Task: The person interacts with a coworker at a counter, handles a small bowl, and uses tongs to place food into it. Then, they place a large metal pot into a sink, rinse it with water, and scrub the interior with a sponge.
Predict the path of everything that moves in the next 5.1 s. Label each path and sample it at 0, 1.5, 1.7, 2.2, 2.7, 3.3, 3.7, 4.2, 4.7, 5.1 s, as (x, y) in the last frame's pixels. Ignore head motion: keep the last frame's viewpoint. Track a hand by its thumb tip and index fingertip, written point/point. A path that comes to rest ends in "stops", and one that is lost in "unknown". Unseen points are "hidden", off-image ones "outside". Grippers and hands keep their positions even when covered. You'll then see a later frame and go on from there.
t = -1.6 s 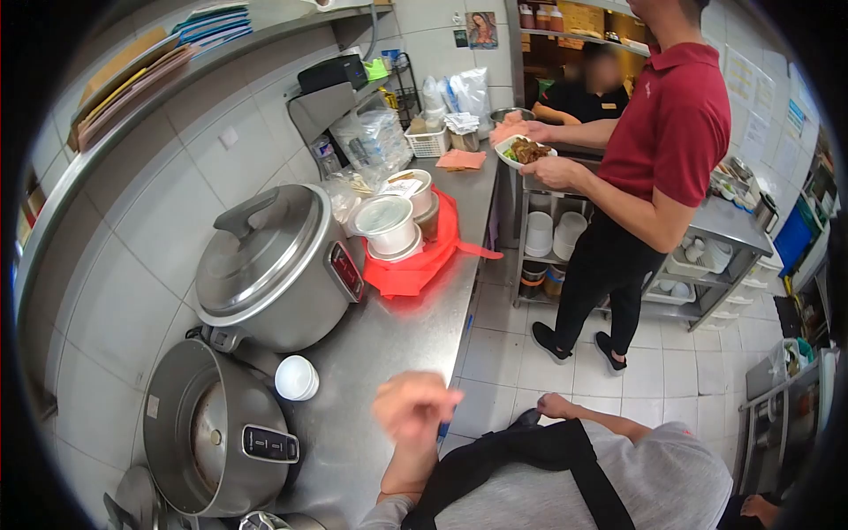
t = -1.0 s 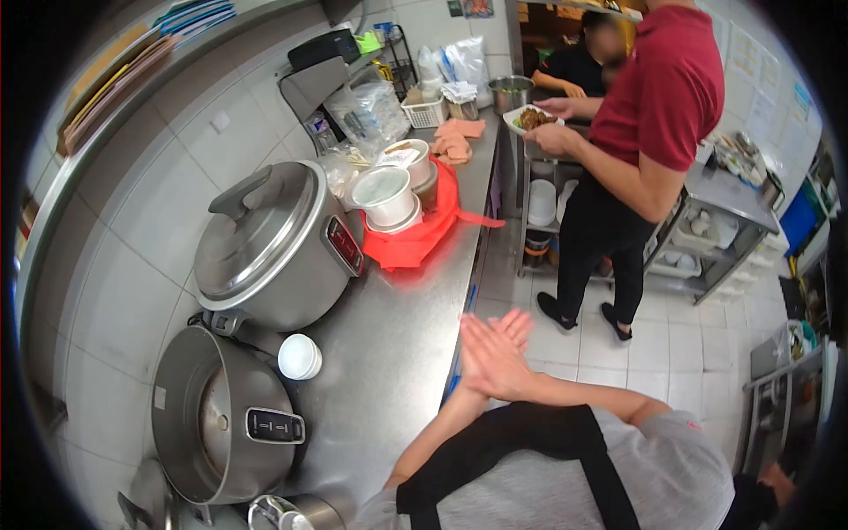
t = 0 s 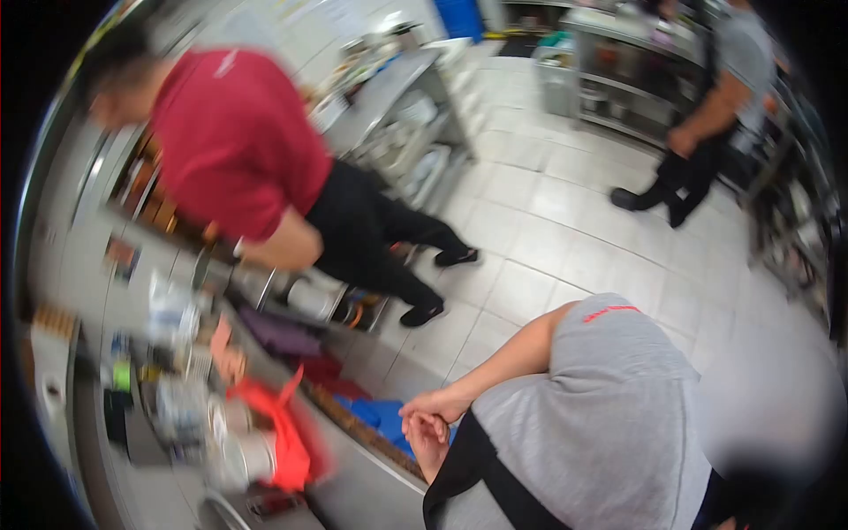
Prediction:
pink cleaning cloth: (231, 363) (231, 363) (231, 363) (231, 363) (231, 371) (342, 466) (350, 511) outside outside outside
left hand: (404, 417)/(425, 420) (528, 444)/(535, 447) (511, 454)/(515, 457) (389, 462)/(383, 455) (317, 440)/(315, 437) (330, 463)/(326, 462) outside outside outside (474, 527)/outside
right hand: (398, 413)/(403, 429) (510, 330)/(517, 323) (500, 346)/(509, 337) (311, 379)/(312, 376) (226, 374)/(219, 371) (335, 449)/(329, 460) (351, 507)/(342, 516) outside outside outside

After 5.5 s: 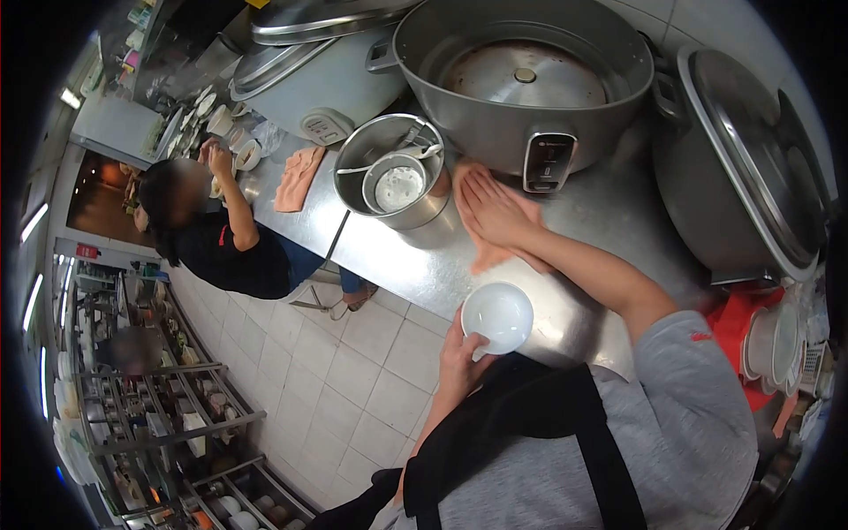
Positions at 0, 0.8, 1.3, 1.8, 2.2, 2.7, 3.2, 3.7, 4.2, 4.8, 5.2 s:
pink cleaning cloth: (496, 223) (681, 341) (593, 349) (409, 310) (338, 286) (313, 357) (436, 408) (426, 406) (266, 387) hidden hidden
small white bowl: (497, 318) (632, 174) (631, 172) (631, 172) (631, 172) (631, 172) (631, 172) (631, 172) (631, 172) hidden hidden
left hand: (496, 352)/(482, 342) (634, 210)/(626, 185) (578, 290)/(552, 251) (471, 329)/(441, 297) (383, 379)/(355, 356) (372, 410)/(357, 393) (448, 318)/(503, 309) (319, 389)/(341, 364) (227, 413)/(232, 400) (172, 368)/(173, 365) (163, 325)/(164, 322)
right hand: (472, 215)/(467, 185) (651, 338)/(680, 298) (536, 351)/(539, 299) (418, 306)/(397, 280) (357, 277)/(337, 248) (347, 306)/(345, 296) (476, 363)/(467, 348) (443, 299)/(434, 261) (248, 368)/(235, 353) (171, 347)/(165, 345) (175, 301)/(173, 296)

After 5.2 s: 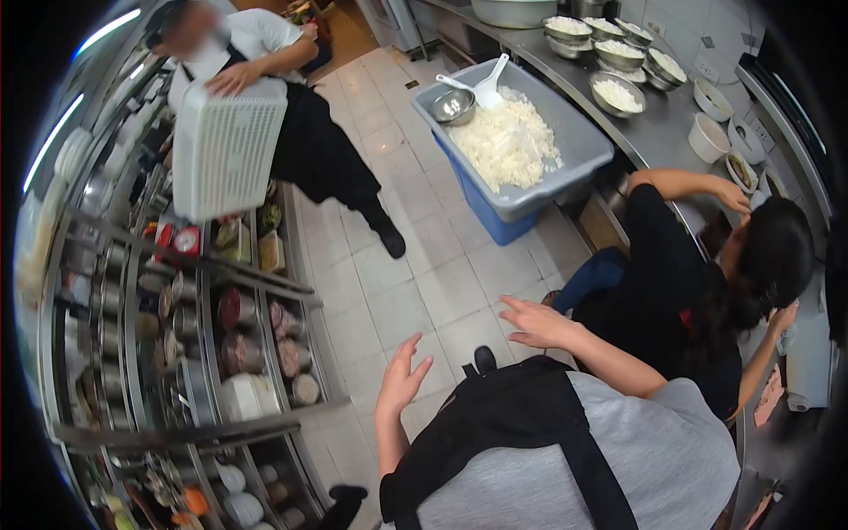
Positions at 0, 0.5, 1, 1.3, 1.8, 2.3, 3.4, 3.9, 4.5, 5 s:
large metal rice cooker pot: (514, 9) (514, 9) (514, 9) (514, 9) (513, 2) outside outside outside outside outside
small steel bowl: hidden hidden hidden outside outside outside outside (469, 27) stops
left hand: (431, 359)/(419, 336) (420, 120)/(421, 113) (358, 91)/(359, 89) (339, 58)/(341, 54) (376, 21)/(382, 19) outside outside outside outside outside
right hand: (511, 337)/(502, 315) (495, 170)/(498, 159) (393, 56)/(393, 51) (422, 27)/(430, 18) (511, 5)/(534, 6) outside outside (459, 27)/(461, 28) outside outside

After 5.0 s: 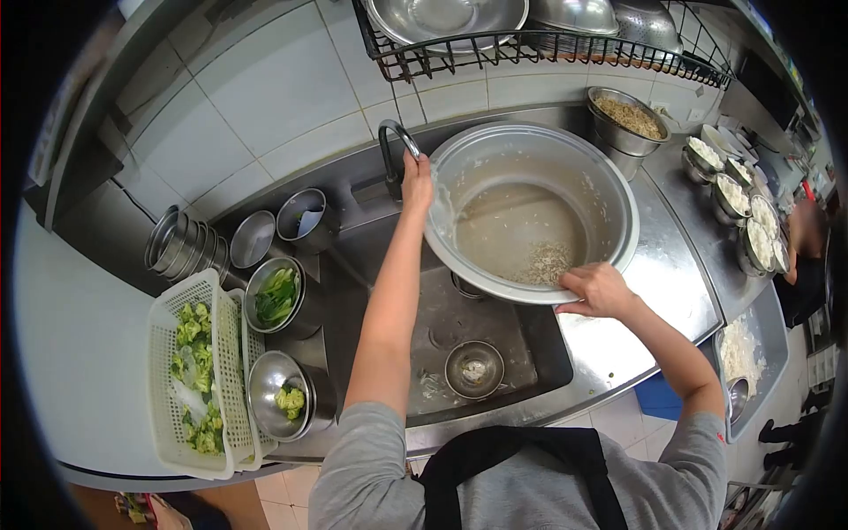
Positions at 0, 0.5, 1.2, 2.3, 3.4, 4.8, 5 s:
large metal rice cooker pot: (530, 212) (540, 224) (522, 227) (516, 235) (517, 231) stops
left hand: (412, 158)/(406, 151) (428, 196)/(429, 185) (418, 202)/(418, 188) (411, 229)/(412, 218) (432, 242)/(416, 213) (435, 227)/(424, 204) (434, 227)/(423, 204)
right hand: (557, 307)/(570, 285) (437, 192)/(432, 205) (441, 235)/(443, 236) (429, 198)/(432, 214) (476, 200)/(480, 190) (525, 269)/(522, 271) (502, 266)/(501, 265)

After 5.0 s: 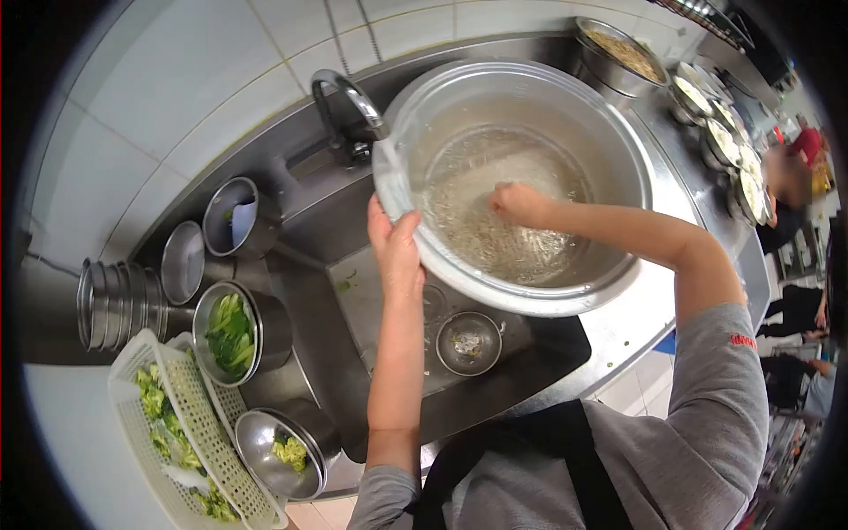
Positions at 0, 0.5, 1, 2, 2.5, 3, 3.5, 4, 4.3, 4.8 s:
large metal rice cooker pot: (513, 187) (527, 188) (529, 188) (464, 273) (413, 314) (418, 293) (598, 244) (599, 196) (620, 205) (573, 217)
left hand: (418, 213)/(394, 180) (418, 190)/(405, 170) (371, 212)/(402, 176) (353, 364)/(333, 336) (396, 339)/(402, 331) (392, 315)/(403, 310) (451, 282)/(452, 257) (380, 222)/(382, 200) (188, 226)/(186, 221) (201, 270)/(197, 266)
right hand: (496, 237)/(495, 235) (439, 208)/(440, 200) (398, 189)/(418, 165) (543, 184)/(549, 162) (447, 329)/(438, 315) (531, 406)/(534, 406) (695, 183)/(688, 162) (686, 183)/(687, 178) (700, 212)/(711, 185) (603, 153)/(587, 113)

